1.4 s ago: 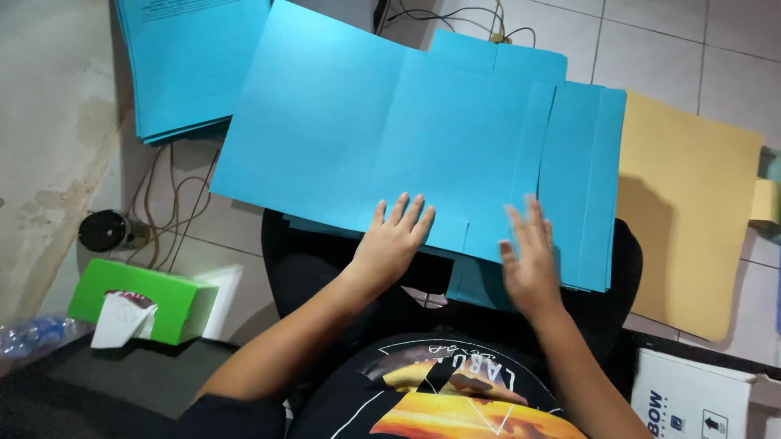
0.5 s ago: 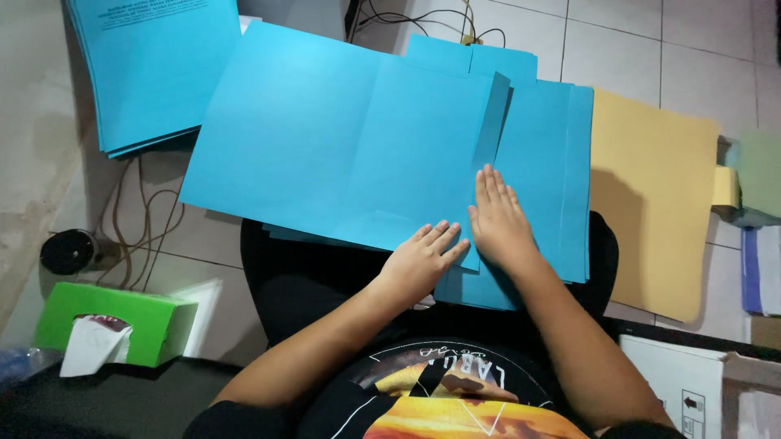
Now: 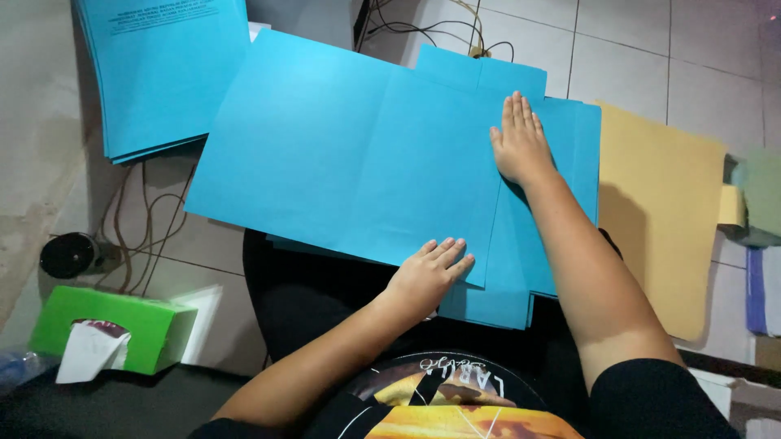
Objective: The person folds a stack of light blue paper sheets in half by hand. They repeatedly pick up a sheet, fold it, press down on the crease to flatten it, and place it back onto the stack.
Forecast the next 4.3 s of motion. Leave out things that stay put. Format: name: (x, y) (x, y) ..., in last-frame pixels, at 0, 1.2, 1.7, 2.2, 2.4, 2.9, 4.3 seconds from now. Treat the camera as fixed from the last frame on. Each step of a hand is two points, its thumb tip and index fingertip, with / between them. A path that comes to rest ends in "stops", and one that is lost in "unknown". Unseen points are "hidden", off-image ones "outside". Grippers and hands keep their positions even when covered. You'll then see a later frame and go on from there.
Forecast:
light blue paper folder: (366, 165) (362, 161) (368, 164) (453, 237) (504, 237) (453, 191) (451, 191)
left hand: (439, 286)/(473, 256) (437, 283)/(471, 254) (442, 257)/(475, 246) (466, 382)/(476, 380) (474, 391)/(476, 356) (361, 143)/(352, 130) (420, 154)/(405, 124)
right hand: (492, 129)/(508, 101) (487, 148)/(505, 117) (555, 226)/(539, 206) (577, 233)/(571, 214) (596, 224)/(592, 209) (538, 194)/(562, 172) (429, 155)/(434, 120)

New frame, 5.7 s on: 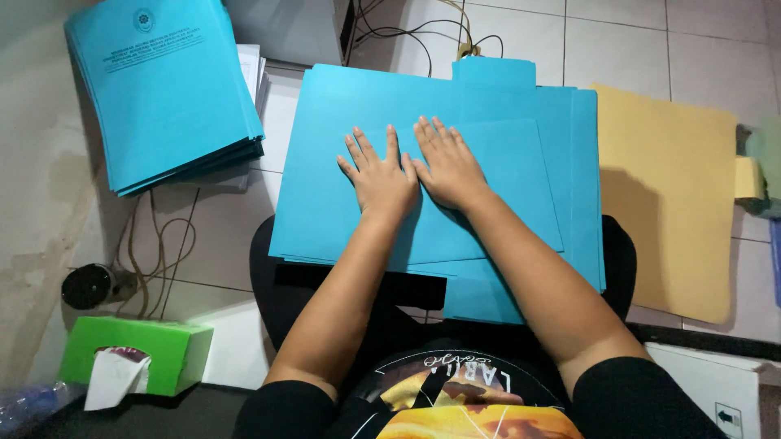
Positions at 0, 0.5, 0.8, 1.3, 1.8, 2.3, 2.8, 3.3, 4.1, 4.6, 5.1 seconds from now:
light blue paper folder: (451, 193) (446, 196) (449, 196) (444, 192) (452, 195) (452, 219) (438, 223) (482, 169) (265, 116) (152, 95) (177, 115)
left hand: (407, 157)/(389, 130) (381, 208)/(355, 179) (387, 194)/(358, 168) (409, 148)/(396, 118) (391, 146)/(385, 127) (393, 172)/(376, 153) (388, 292)/(409, 257) (392, 266)/(399, 240) (299, 196)/(305, 199) (194, 160)/(195, 167) (460, 254)/(462, 229)
right hand: (415, 165)/(416, 127) (513, 175)/(537, 145) (518, 189)/(542, 158) (447, 161)/(467, 127) (485, 159)/(507, 127) (531, 248)/(562, 225) (582, 208)/(568, 199) (543, 230)/(534, 210) (426, 195)/(418, 179) (425, 210)/(424, 186) (454, 203)/(454, 188)

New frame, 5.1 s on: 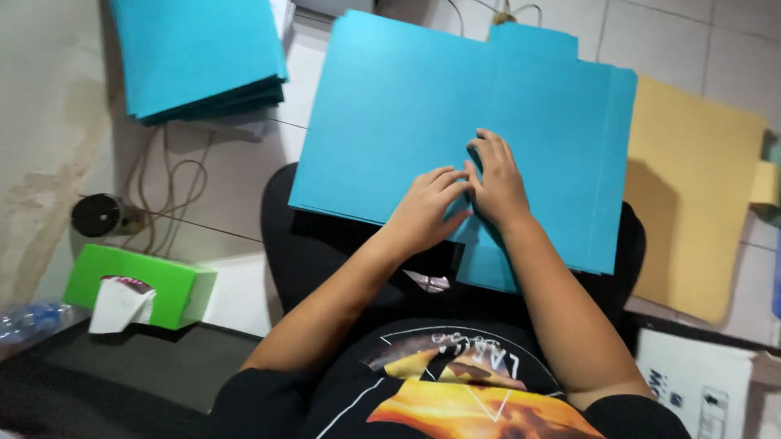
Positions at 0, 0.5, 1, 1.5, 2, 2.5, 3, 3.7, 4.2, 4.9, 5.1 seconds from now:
light blue paper folder: (470, 146) (470, 146) (471, 145) (471, 143) (470, 142) (468, 139) (408, 113) (388, 124) (372, 115) (377, 123) (377, 122)
left hand: (467, 212)/(473, 186) (471, 265)/(483, 200) (473, 262)/(487, 192) (483, 235)/(485, 186) (486, 219)/(486, 183) (505, 249)/(511, 224) (462, 221)/(485, 195) (464, 228)/(489, 202) (461, 227)/(489, 199) stops
right hand: (467, 163)/(469, 147) (503, 279)/(510, 236) (548, 241)/(541, 233) (514, 224)/(533, 189) (510, 217)/(534, 181) (561, 215)/(568, 185) (519, 226)/(495, 191) (508, 235)/(542, 188) (495, 191)/(504, 155) (499, 89)/(520, 60) (501, 96)/(520, 65)

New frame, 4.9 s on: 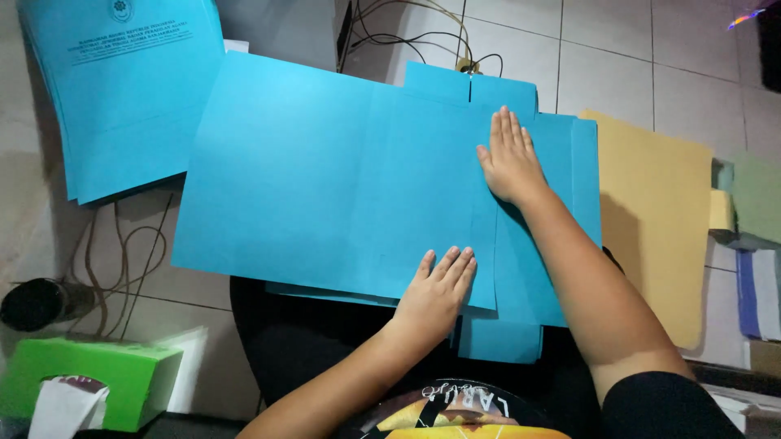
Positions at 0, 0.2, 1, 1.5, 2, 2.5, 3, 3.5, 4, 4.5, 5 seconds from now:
light blue paper folder: (354, 180) (353, 181) (349, 184) (362, 188) (452, 286) (494, 208) (449, 204) (445, 200) (451, 194) (438, 199) (443, 195)
left hand: (451, 300)/(474, 262) (452, 297)/(475, 259) (452, 295)/(472, 257) (435, 292)/(477, 261) outside (376, 174)/(375, 154) (414, 223)/(413, 194) (426, 195)/(384, 155) (415, 178)/(400, 141) (397, 186)/(360, 152) (438, 206)/(440, 170)
right hand: (478, 149)/(496, 118) (481, 155)/(496, 124) (479, 144)/(494, 112) (522, 226)/(523, 194) (589, 281)/(592, 244) (588, 230)/(602, 213) (543, 222)/(557, 200) (512, 218)/(541, 189) (434, 170)/(435, 129) (521, 218)/(541, 183) (442, 213)/(448, 174)

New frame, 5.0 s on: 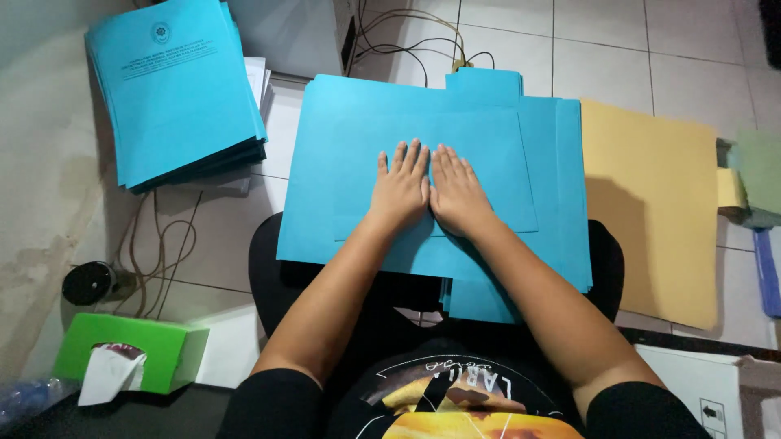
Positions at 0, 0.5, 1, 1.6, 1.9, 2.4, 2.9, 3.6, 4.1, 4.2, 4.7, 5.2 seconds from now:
light blue paper folder: (431, 173) (429, 176) (433, 173) (441, 172) (440, 176) (437, 180) (467, 149) (442, 112) (172, 77) (149, 78) (176, 101) (176, 101)
left hand: (426, 181)/(426, 150) (363, 129)/(347, 106) (378, 188)/(355, 162) (412, 130)/(401, 106) (384, 143)/(368, 120) (416, 234)/(401, 188) (373, 209)/(390, 193) (341, 232)/(375, 231) (202, 146)/(209, 160) (182, 143)/(190, 153) (347, 192)/(349, 202) (460, 293)/(471, 230)
right hand: (431, 190)/(435, 154) (457, 139)/(469, 111) (499, 174)/(519, 148) (509, 190)/(535, 170) (502, 212)/(537, 185) (519, 196)/(535, 193) (613, 171)/(573, 143) (490, 186)/(501, 164) (403, 180)/(402, 165) (403, 179)/(401, 167) (420, 178)/(428, 182) (496, 327)/(495, 266)

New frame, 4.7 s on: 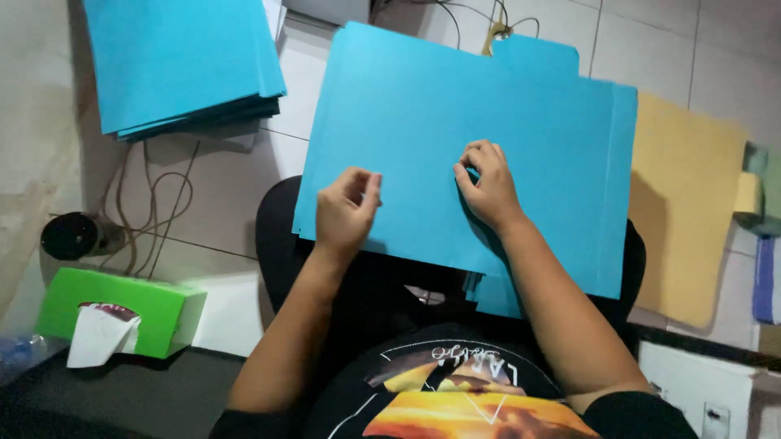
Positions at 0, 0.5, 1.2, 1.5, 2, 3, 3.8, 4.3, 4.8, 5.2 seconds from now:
light blue paper folder: (470, 165) (470, 165) (475, 152) (469, 150) (469, 148) (474, 148) (410, 133) (493, 158) (395, 120) (377, 134)
left hand: (381, 177)/(381, 187) (485, 292)/(506, 228) (507, 245)/(528, 224) (491, 239)/(502, 223) (503, 239)/(502, 219) (501, 238)/(529, 230) (456, 244)/(484, 216) (476, 216)/(503, 194) (419, 251)/(450, 201) (489, 264)/(498, 222)
right hand: (455, 165)/(463, 170) (518, 329)/(526, 269) (547, 239)/(545, 236) (532, 233)/(551, 206) (501, 239)/(518, 198) (634, 255)/(643, 236) (539, 263)/(543, 215) (644, 294)/(661, 250) (522, 256)/(523, 210) (494, 258)/(498, 223)

